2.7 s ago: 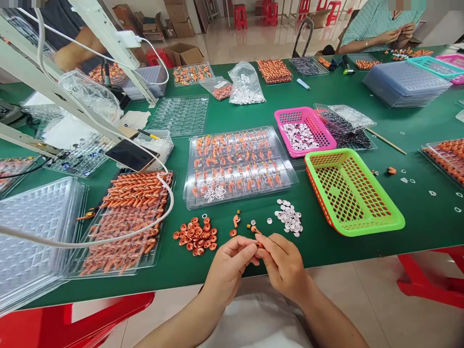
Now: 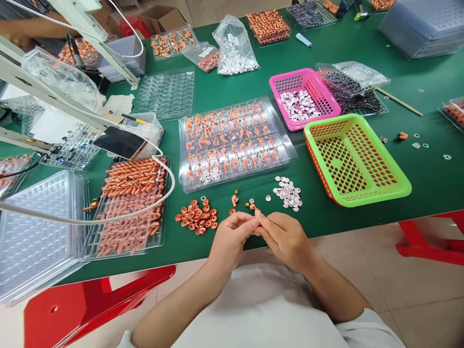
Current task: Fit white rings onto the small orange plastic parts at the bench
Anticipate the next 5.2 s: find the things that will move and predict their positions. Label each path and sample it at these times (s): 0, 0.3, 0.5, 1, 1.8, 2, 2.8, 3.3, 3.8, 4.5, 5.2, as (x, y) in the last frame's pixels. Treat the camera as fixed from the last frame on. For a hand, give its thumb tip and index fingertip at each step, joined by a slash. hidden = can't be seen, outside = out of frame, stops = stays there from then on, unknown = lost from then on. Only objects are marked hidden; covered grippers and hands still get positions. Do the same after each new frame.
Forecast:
small orange plastic earbud part: (259, 224) (259, 225) (259, 225) (260, 225) (262, 224) (261, 225) (260, 225) (258, 226) (259, 226) (261, 228) (263, 242)
left hand: (259, 219)/(255, 222) (258, 219)/(254, 223) (257, 219)/(255, 224) (259, 220)/(258, 223) (261, 221)/(260, 223) (260, 222)/(259, 225) (258, 223)/(255, 227) (257, 223)/(256, 227) (259, 223)/(258, 227) (257, 227)/(256, 223) (270, 253)/(263, 224)
right hand: (262, 228)/(252, 211) (261, 229)/(255, 213) (262, 229)/(254, 213) (265, 228)/(255, 214) (266, 229)/(261, 214) (265, 229)/(259, 215) (261, 230)/(253, 212) (262, 231)/(253, 217) (264, 232)/(254, 217) (264, 231)/(256, 217) (268, 247)/(260, 231)

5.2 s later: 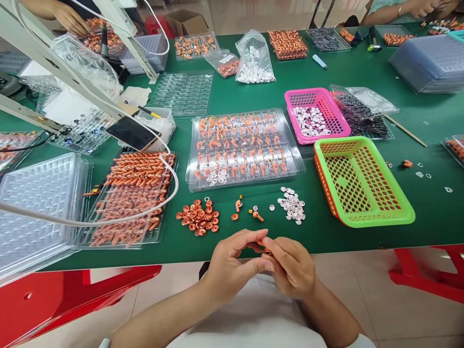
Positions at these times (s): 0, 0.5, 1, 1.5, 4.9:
small orange plastic earbud part: (268, 252) (271, 243) (274, 231) (271, 232) hidden
left hand: (273, 265)/(267, 233) (274, 258)/(271, 229) (267, 235)/(276, 228) (262, 232)/(269, 232) unknown
right hand: (271, 258)/(268, 241) (271, 250)/(264, 236) (281, 230)/(267, 231) (277, 233)/(266, 228) unknown

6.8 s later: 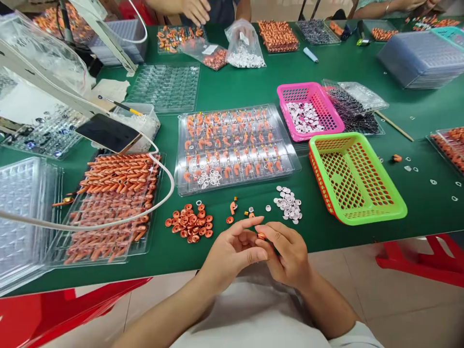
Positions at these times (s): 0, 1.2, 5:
small orange plastic earbud part: (261, 237) (253, 249) hidden
left hand: (268, 252)/(263, 222) (263, 258)/(260, 236) (118, 232)/(123, 223)
right hand: (264, 244)/(256, 232) (260, 259)/(249, 242) (265, 244)/(262, 247)

